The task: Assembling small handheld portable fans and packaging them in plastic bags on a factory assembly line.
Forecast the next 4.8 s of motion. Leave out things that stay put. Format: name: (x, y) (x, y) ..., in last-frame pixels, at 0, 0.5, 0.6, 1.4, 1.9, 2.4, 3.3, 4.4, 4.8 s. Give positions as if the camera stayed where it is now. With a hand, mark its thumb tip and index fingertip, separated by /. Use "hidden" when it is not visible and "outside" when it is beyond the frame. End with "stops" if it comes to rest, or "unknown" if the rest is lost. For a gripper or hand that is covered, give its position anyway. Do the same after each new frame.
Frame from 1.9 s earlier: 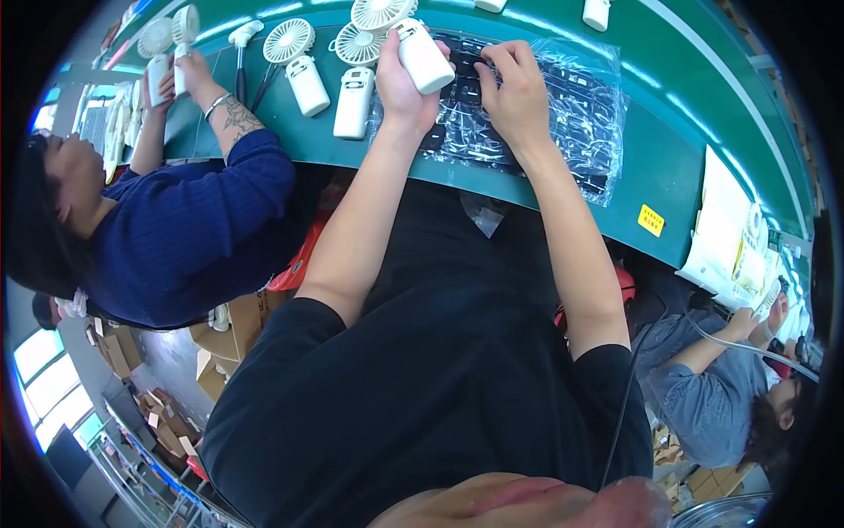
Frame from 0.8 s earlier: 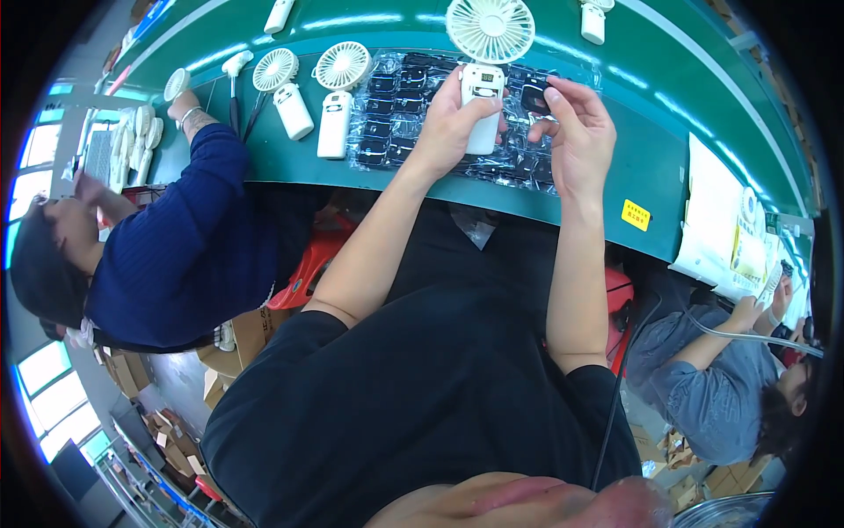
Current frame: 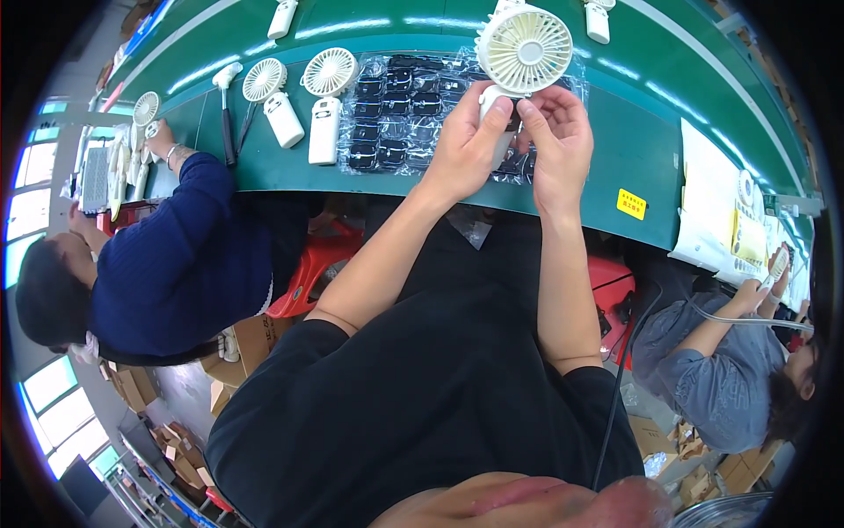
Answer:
white handheld fan: (512, 84) (519, 102) (512, 98) (528, 120) (527, 121) (529, 136) (563, 134) (647, 162) (635, 159)
black display cover: (517, 111) (520, 133) (512, 121) (532, 132) (529, 138) (533, 152) (561, 161) (638, 187) (626, 189)
left hand: (513, 107)/(518, 95) (506, 106)/(525, 93) (504, 104)/(526, 94) (521, 118)/(545, 104) (533, 115)/(546, 112) (540, 125)/(553, 127) (560, 130)/(568, 134) (567, 107)/(576, 116) (575, 120)/(582, 129)
right hand: (525, 102)/(534, 89) (531, 118)/(510, 100) (531, 118)/(508, 101) (550, 139)/(523, 135) (541, 144)/(523, 127) (546, 153)/(526, 143) (550, 155)/(535, 152) (554, 163)/(565, 143) (558, 162)/(562, 149)

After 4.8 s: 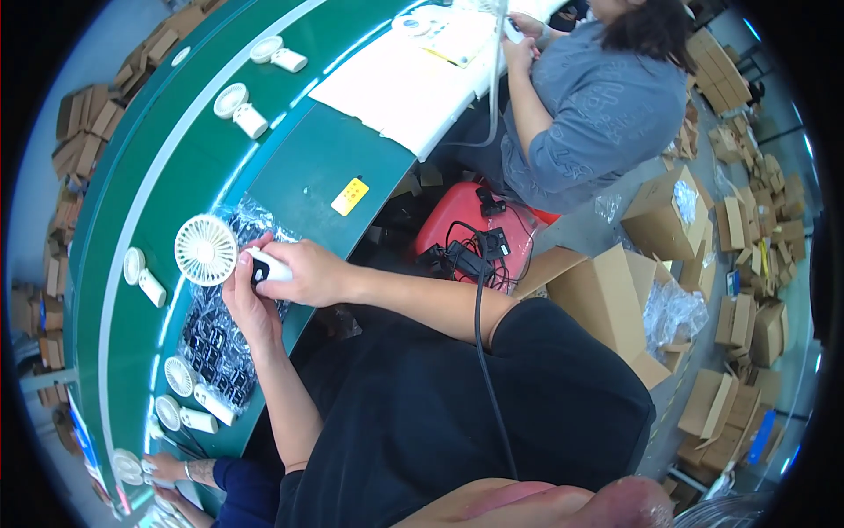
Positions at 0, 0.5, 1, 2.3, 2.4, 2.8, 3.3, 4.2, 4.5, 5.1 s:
white handheld fan: (237, 259) (252, 235) (374, 77) (347, 86) stops
black display cover: (260, 271) (268, 239) (379, 78) (353, 87) stops
white handheld fan: (277, 54) (277, 54) (277, 54) (262, 115) (264, 134) (259, 145) (173, 381) (175, 345) (190, 310) (209, 300)
black display cover: hidden hidden hidden hidden hidden hidden hidden (217, 303) (215, 289) (237, 277)
white handheld fan: (240, 111) (240, 111) (240, 111) (276, 129) (281, 152) (272, 193) stops
left hand: (239, 255)/(255, 241) (242, 252)/(266, 231) (259, 283)/(274, 269) (266, 281)/(272, 271) (266, 270)/(274, 261) (253, 274)/(261, 257) (156, 356)/(166, 341) (177, 343)/(177, 326) (194, 313)/(192, 292) (214, 290)/(214, 272)
right hand: (262, 285)/(264, 267) (288, 222)/(285, 233) (372, 62)/(397, 53) (265, 134)/(284, 110) (290, 158)/(310, 132) (284, 168)/(304, 151) (221, 297)/(215, 291) (214, 296)/(214, 290) (214, 280)/(213, 273) (237, 267)/(230, 254)

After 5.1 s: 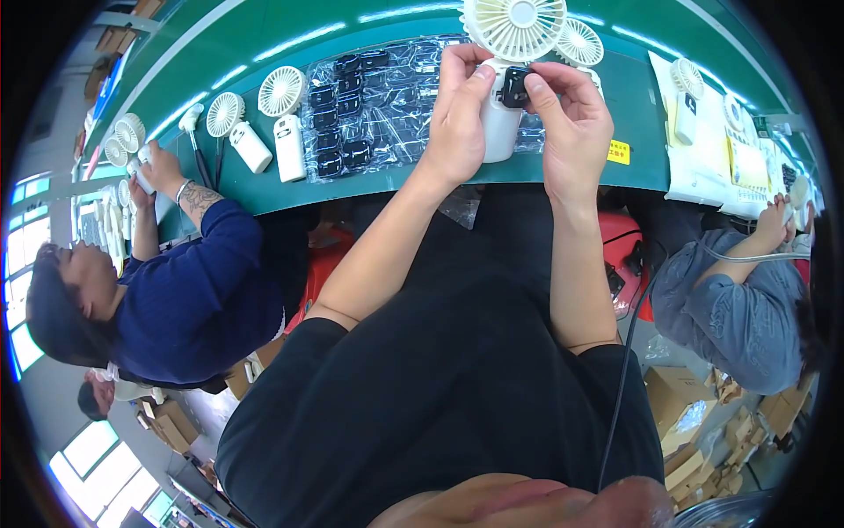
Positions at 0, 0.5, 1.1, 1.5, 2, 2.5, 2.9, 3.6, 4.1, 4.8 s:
white handheld fan: (506, 71) (515, 73) (526, 82) (507, 83) (515, 104) (529, 102) (540, 108) (510, 115) (529, 97) (623, 93)
black display cover: (516, 87) (519, 94) (527, 109) (509, 91) (519, 118) (534, 107) (548, 108) (514, 127) (537, 119) (629, 107)
left hand: (486, 65)/(492, 54) (507, 78)/(499, 59) (521, 82)/(513, 57) (500, 68)/(499, 61) (543, 89)/(546, 79) (525, 90)/(537, 88) (533, 104)/(547, 98) (534, 103)/(542, 92) (524, 95)/(536, 82) (460, 83)/(476, 82)
right hand: (531, 82)/(536, 65) (531, 87)/(537, 72) (545, 85)/(514, 77) (533, 82)/(501, 78) (533, 115)/(503, 119) (544, 117)/(513, 112) (523, 127)/(519, 118) (532, 129)/(509, 121) (541, 128)/(542, 118) (613, 4)/(639, 5)

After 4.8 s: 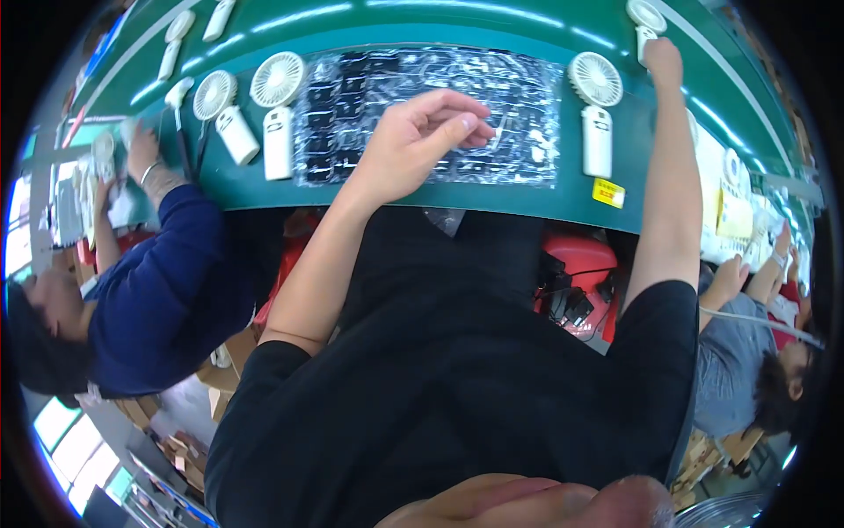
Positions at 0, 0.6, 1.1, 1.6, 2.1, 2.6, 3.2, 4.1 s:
white handheld fan: (632, 143) (678, 151) stops
black display cover: (634, 158) (681, 161) stops
white handheld fan: (646, 29) (430, 80) (289, 84) (316, 67) (407, 80) (504, 101) stops
black display cover: hidden hidden hidden (409, 25) (473, 79) (516, 130) (508, 137) (507, 118)
left hand: (469, 114)/(486, 113) (385, 41)/(418, 49) (277, 52)/(315, 49) (333, 54)/(343, 55) (458, 79)/(446, 70) (478, 82)/(489, 82) (497, 105)/(494, 91) (495, 95)/(506, 73)
right hand: (637, 38)/(662, 45) (490, 98)/(496, 54) (375, 73)/(373, 51) (406, 23)/(402, 28) (501, 76)/(497, 66) (540, 126)/(536, 108) (528, 132)/(533, 109) (526, 117)/(503, 104)

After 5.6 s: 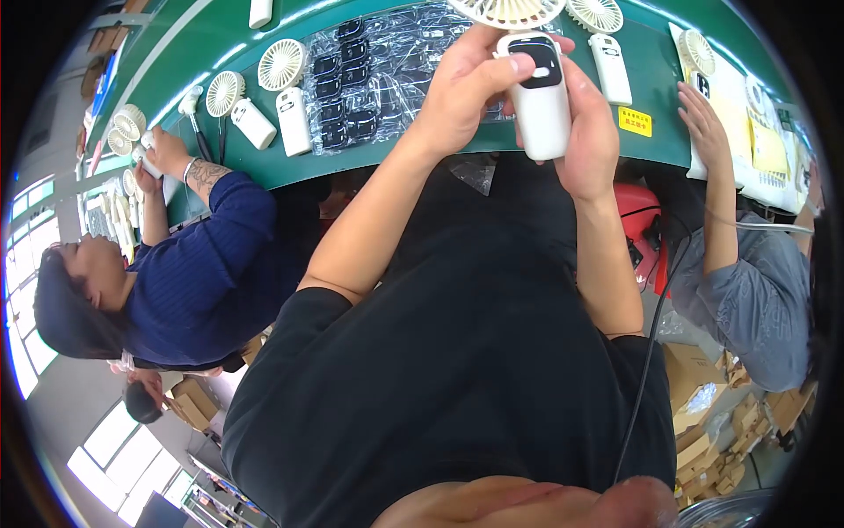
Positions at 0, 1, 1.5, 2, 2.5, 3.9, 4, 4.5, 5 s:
white handheld fan: (604, 42) (604, 42) (604, 42) (604, 42) (604, 42) (353, 41) (357, 37) (369, 20) (447, 23)
white handheld fan: (530, 55) (498, 69) (542, 47) (693, 77) (670, 53) (670, 53) hidden hidden hidden
black display cover: (535, 62) (513, 82) (542, 67) (695, 88) (684, 75) hidden hidden hidden hidden
black display cover: hidden hidden hidden hidden hidden hidden (412, 8) outside (462, 32)
left hand: (534, 72)/(542, 31) (534, 53)/(537, 43) (534, 53)/(537, 15) (460, 32)/(474, 22) (481, 74)/(496, 70) (330, 27)/(361, 22) (338, 27)/(370, 25) (344, 14)/(371, 4) (415, 18)/outside
right hand: (558, 72)/(522, 62) (533, 82)/(520, 57) (519, 84)/(519, 67) (687, 88)/(695, 99) (594, 36)/(610, 39) (410, 9)/outside (412, 8)/outside outside (475, 19)/(484, 14)

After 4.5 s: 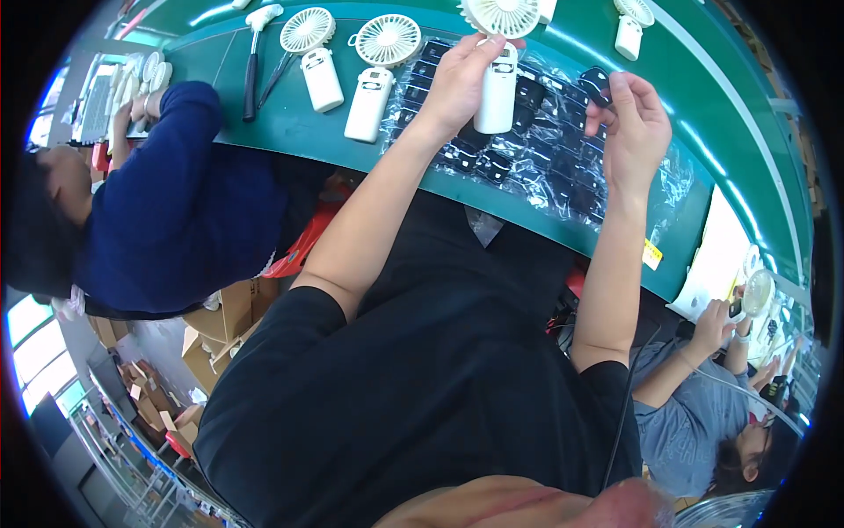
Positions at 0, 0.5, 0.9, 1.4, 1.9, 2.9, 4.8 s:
white handheld fan: (498, 53) (559, 98) (566, 104) (568, 106) (570, 112) (581, 128) (616, 145)
black display cover: (596, 87) (588, 135) (595, 153) (588, 157) (588, 165) (611, 187) (645, 186)
left hand: (494, 39)/(515, 43) (575, 108)/(588, 83) (605, 137)/(607, 94) (590, 143)/(597, 95) (585, 152)/(596, 104) (618, 172)/(636, 140) (649, 197)/(656, 175)
right hand: (611, 82)/(606, 76) (607, 134)/(612, 131) (608, 150)/(611, 151) (607, 158)/(612, 153) (610, 168)/(610, 161) (636, 179)/(624, 144) (656, 211)/(624, 176)

